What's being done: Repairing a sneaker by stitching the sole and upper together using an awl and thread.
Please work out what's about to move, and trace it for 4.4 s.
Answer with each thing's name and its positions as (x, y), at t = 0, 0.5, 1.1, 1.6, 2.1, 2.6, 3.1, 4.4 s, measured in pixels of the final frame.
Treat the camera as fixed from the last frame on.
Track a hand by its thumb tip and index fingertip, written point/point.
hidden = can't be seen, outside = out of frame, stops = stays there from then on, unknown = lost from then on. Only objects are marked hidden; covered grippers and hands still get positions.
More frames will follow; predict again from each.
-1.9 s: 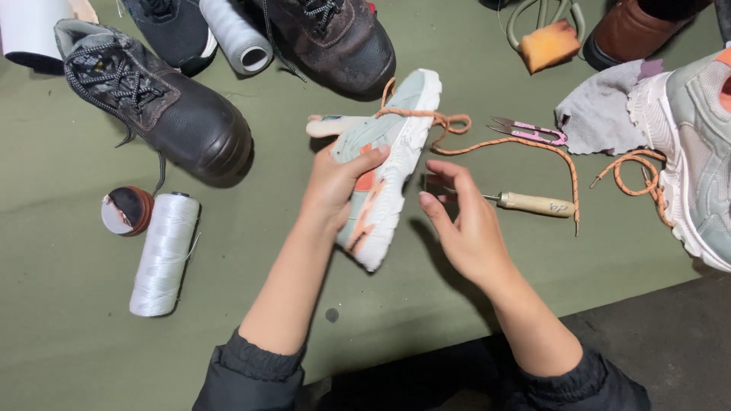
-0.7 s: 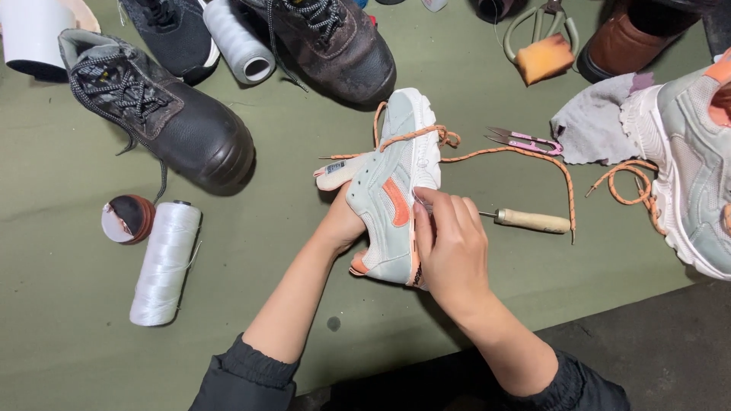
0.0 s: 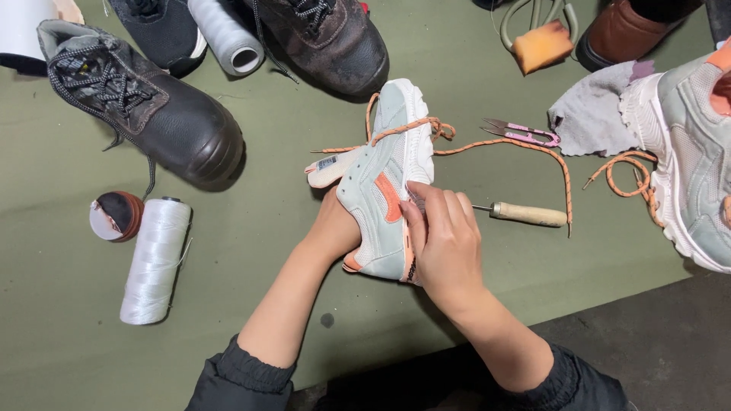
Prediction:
right hand: (409, 202)/(411, 187) (413, 200)/(413, 197) (389, 221)/(400, 225) (398, 220)/(403, 225) (404, 214)/(407, 222) stops

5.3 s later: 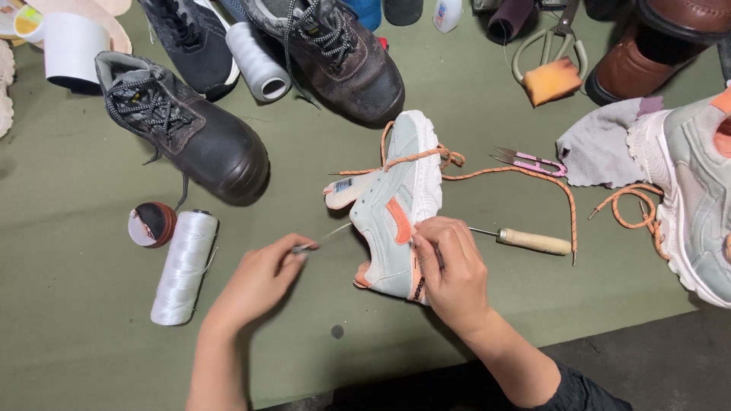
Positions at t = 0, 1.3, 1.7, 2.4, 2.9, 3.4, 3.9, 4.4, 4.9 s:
mint and orange sneaker: (402, 208) (366, 230) (369, 230) (381, 231) (384, 226) stops
wooden-handled awl: (525, 240) (525, 240) (525, 240) (516, 248) (506, 273) (464, 285) (456, 286) (434, 286) (430, 281)
strand of white thread: (336, 232) (392, 246) (409, 262) stops
left hand: (297, 260)/(313, 250) (350, 234)/(345, 215) (377, 248)/(327, 201) (381, 238)/(364, 206) (385, 239)/(362, 197) (395, 246)/(375, 203) (397, 247)/(379, 203) (393, 249)/(380, 209) (391, 246)/(372, 210)
right hand: (417, 238)/(418, 245) (405, 270)/(407, 281) (435, 266)/(439, 276) (525, 255)/(527, 242) (512, 272)/(506, 253) (469, 282)/(468, 271) (462, 284)/(461, 275) (449, 281)/(448, 282) (440, 286)/(442, 276)

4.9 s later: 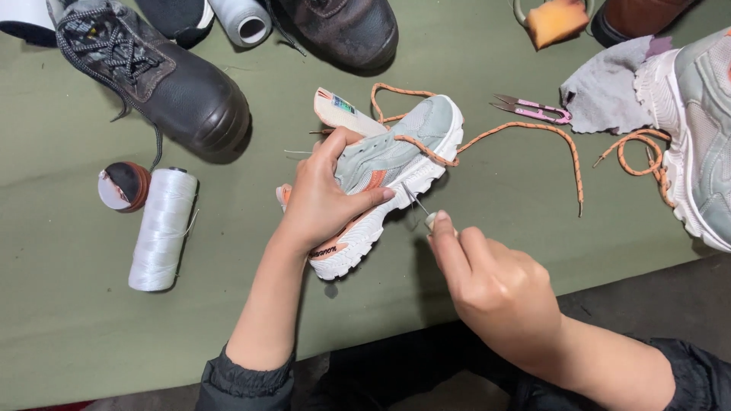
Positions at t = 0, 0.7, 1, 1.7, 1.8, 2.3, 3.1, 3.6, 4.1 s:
mint and orange sneaker: (384, 177) (383, 179) (384, 179) (384, 176) (382, 179) (380, 179) (402, 190) (410, 196) (413, 188)
wooden-handled awl: (434, 223) (437, 207) (437, 210) (452, 191) (423, 200) (429, 212) (465, 235) (469, 229) (508, 257)
strand of white thread: (409, 200) (409, 200) (409, 200) (409, 200) (409, 200) (409, 200) (409, 200) (409, 200) (337, 203)
left hand: (389, 196)/(368, 157) (390, 191)/(369, 168) (390, 194)/(372, 170) (388, 187)/(364, 166) (388, 189)/(368, 164) (388, 191)/(365, 155) (367, 192)/(359, 218) (387, 208)/(420, 188) (410, 229)/(415, 168)
right hand: (443, 234)/(445, 222) (445, 218)/(454, 210) (446, 215)/(458, 215) (441, 202)/(457, 198) (433, 209)/(449, 209) (440, 223)/(443, 212) (459, 241)/(462, 223) (463, 237)/(465, 220) (419, 230)/(456, 191)

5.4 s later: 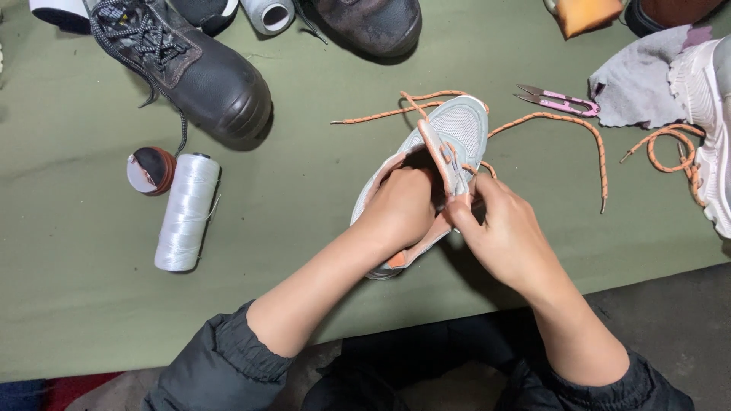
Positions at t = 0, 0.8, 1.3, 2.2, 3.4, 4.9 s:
mint and orange sneaker: (428, 177) (427, 179) (411, 165) (397, 180) (398, 174) (419, 185)
wooden-handled awl: hidden (485, 228) (467, 236) hidden hidden hidden
strand of white thread: hidden (468, 229) (461, 210) hidden (397, 208) (388, 232)
left hand: (428, 200)/(427, 198) (415, 224)/(410, 229) (424, 216)/(410, 209) (417, 216)/(407, 224) (418, 221)/(406, 219) (406, 229)/(402, 279)
right hand: (449, 203)/(465, 211) (480, 241)/(479, 217) (462, 247)/(461, 219) (440, 230)/(483, 181) (427, 254)/(454, 211) (444, 244)/(433, 232)

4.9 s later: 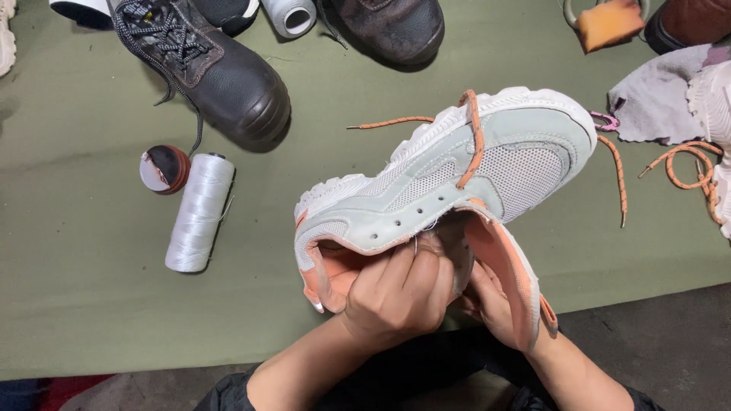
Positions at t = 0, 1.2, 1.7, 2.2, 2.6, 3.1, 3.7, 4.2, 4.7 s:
mint and orange sneaker: (440, 194) (447, 198) (435, 188) (438, 194) (436, 195) (405, 162) (401, 149) (402, 147) (398, 134)
wooden-handled awl: hidden hidden hidden hidden hidden (447, 211) (431, 197) (433, 199) (444, 200)
strand of white thread: (417, 242) (416, 243) (409, 230) (412, 235) (414, 236) (452, 196) (441, 196) (443, 198) (427, 178)
left hand: (431, 239)/(425, 290) (443, 258)/(428, 281) (446, 247)/(425, 267) (432, 241)/(430, 258) (445, 246)/(430, 274) (407, 194)/(410, 203) (405, 184)/(409, 172) (408, 184)/(408, 171) (406, 167)/(402, 165)
right hand: (461, 255)/(448, 241) (459, 272)/(479, 271) (461, 262)/(461, 223) (456, 261)/(468, 264) (465, 264)/(466, 220) (445, 233)/(436, 199) (444, 224)/(430, 201) (442, 225)/(430, 199) (460, 226)/(447, 201)

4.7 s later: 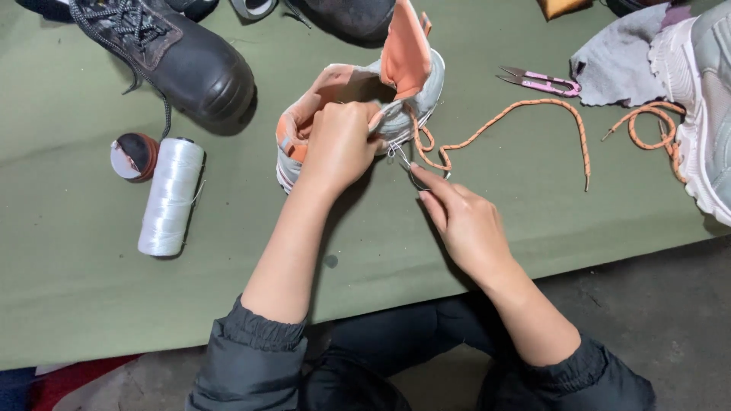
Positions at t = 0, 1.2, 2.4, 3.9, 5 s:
mint and orange sneaker: (363, 108) (383, 189) (392, 182) stops
wooden-handled awl: (411, 171) (469, 182) (468, 198) (443, 173) (526, 145)
strand of white thread: (394, 151) hidden (420, 166) (404, 168) (406, 163)
left hand: (374, 141)/(369, 139) (361, 185)/(347, 172) (400, 170)/(388, 169) (386, 169)/(388, 170) (383, 171)/(387, 171)
right hand: (428, 196)/(414, 172) (440, 173)/(447, 165) (461, 200)/(458, 183) (482, 196)/(446, 173) (527, 145)/(522, 131)

